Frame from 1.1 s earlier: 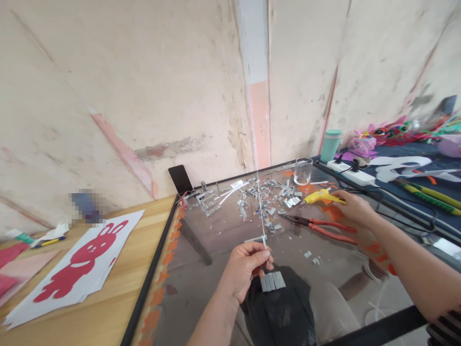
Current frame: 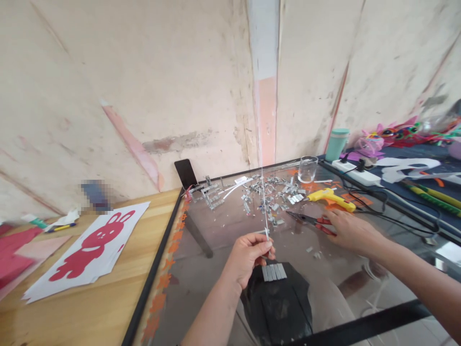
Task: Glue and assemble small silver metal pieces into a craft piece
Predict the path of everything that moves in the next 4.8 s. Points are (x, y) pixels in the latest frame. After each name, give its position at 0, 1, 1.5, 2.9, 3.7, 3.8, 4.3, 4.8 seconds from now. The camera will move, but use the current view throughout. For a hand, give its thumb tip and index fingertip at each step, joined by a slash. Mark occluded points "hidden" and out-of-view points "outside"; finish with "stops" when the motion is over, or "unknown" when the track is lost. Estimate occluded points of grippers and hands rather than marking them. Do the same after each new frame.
red-handled pliers: (317, 223) (286, 224) (294, 216) (293, 228) (292, 229) (293, 230) (294, 230) (290, 232)
thin silver metal craft piece: (267, 233) (251, 231) (259, 227) (274, 227) (275, 229) (276, 229) (278, 230) (274, 235)
left hand: (276, 243)/(271, 245) (257, 231)/(254, 232) (265, 228)/(261, 229) (282, 236)/(276, 237) (282, 237)/(278, 238) (283, 237)/(278, 238) (287, 240)/(280, 242) (285, 241)/(278, 235)
right hand: (332, 230)/(325, 221) (289, 229)/(279, 230) (293, 227)/(288, 231) (295, 241)/(298, 245) (294, 241)/(299, 244) (293, 241)/(298, 243) (292, 244)/(295, 245) (288, 247)/(289, 246)

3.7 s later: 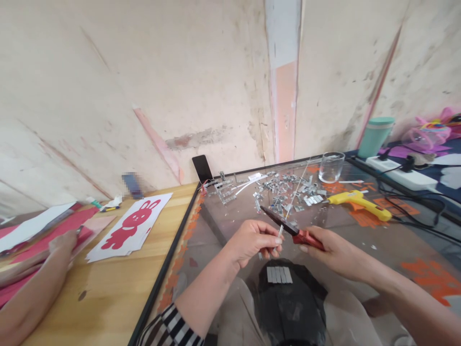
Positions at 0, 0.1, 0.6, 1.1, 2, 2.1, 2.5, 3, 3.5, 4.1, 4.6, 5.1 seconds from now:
left hand: (286, 241)/(282, 241) (287, 242)/(283, 242) (290, 246)/(284, 246) (288, 246)/(284, 238) (288, 233)/(282, 238) (288, 233)/(282, 237) (285, 233)/(281, 237) (281, 231)/(279, 238) (284, 233)/(280, 234) (283, 234)/(280, 237) (285, 235)/(279, 238) (280, 233)/(275, 236)
right hand: (301, 247)/(308, 250) (301, 247)/(306, 249) (299, 249)/(303, 251) (295, 251)/(296, 251) (295, 243)/(296, 243) stops

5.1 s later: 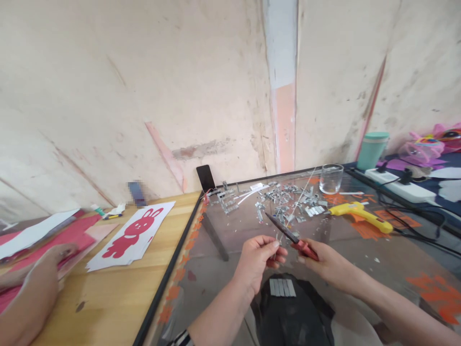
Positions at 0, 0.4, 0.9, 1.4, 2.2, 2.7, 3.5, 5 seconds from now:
thin silver metal craft piece: (279, 241) (277, 242) (278, 241) (280, 241) (278, 244) (277, 248) (279, 255) (278, 253)
left hand: (282, 242)/(278, 245) (278, 244)/(275, 248) (278, 246)/(277, 247) (279, 247)/(279, 247) (285, 247)/(281, 251) (282, 251)/(280, 255) (283, 257)/(281, 263) (283, 257)/(280, 263)
right hand: (299, 258)/(297, 255) (299, 263)/(299, 262) (300, 263)/(304, 265) (301, 264)/(303, 264) (294, 259)/(297, 261) (292, 254)/(298, 258) (295, 261)/(297, 265) (294, 261)/(299, 265)

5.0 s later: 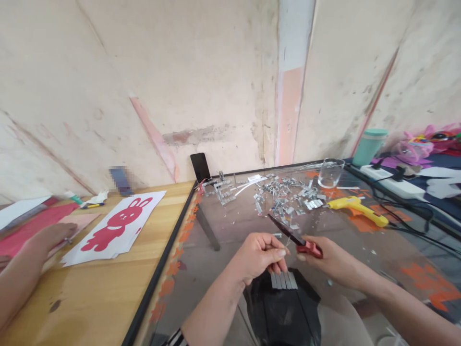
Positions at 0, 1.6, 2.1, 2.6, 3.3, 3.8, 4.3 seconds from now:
red-handled pliers: (303, 245) (322, 226) (325, 223) (328, 222) (335, 226) hidden hidden
thin silver metal craft piece: (285, 247) (272, 229) (272, 231) (273, 232) (273, 232) (276, 234) (277, 235)
left hand: (293, 252)/(287, 258) (276, 232)/(273, 234) (276, 232)/(273, 235) (276, 232)/(273, 235) (276, 234)/(274, 236) (280, 237)/(278, 239) (280, 238)/(279, 241)
right hand: (299, 254)/(303, 258) (327, 231)/(327, 231) (338, 227)/(325, 221) (348, 226)/(331, 218) (357, 231)/(343, 224) unknown

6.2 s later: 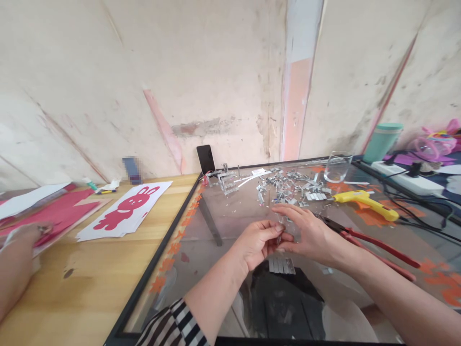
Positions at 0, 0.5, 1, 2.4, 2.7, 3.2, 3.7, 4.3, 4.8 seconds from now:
thin silver metal craft piece: (279, 231) (277, 230) (277, 228) (288, 234) (283, 229) (280, 231) (279, 228) (285, 222) (284, 226)
left hand: (286, 226)/(283, 230) (283, 222)/(281, 226) (283, 225)/(283, 223) (291, 233)/(293, 234) (290, 230)/(287, 231) (286, 227)/(286, 227) (288, 228)/(285, 226) (285, 229)/(289, 230) (285, 231)/(288, 233)
right hand: (282, 241)/(272, 211) (280, 237)/(271, 212) (280, 241)/(271, 211) (286, 219)/(286, 226) (282, 219)/(278, 216) (283, 241)/(274, 214) (280, 240)/(273, 213) (281, 218)/(286, 225) (282, 217)/(287, 226)

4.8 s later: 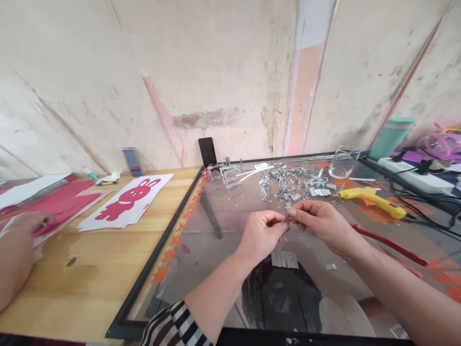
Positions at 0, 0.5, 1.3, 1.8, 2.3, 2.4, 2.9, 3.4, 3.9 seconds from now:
left hand: (289, 225)/(292, 227) (297, 224)/(293, 227) (301, 229)/(297, 228) (293, 228)/(294, 231) (291, 221)/(290, 224) (294, 222)/(291, 225) (296, 221)/(291, 228) (297, 225)/(299, 229) (301, 221)/(304, 226)
right hand: (287, 211)/(292, 221) (296, 203)/(291, 215) (291, 206)/(297, 215) (292, 207)/(299, 217) (293, 205)/(291, 210) (290, 209)/(292, 214) (290, 211)/(294, 218) (293, 209)/(296, 217) (295, 206)/(296, 212)

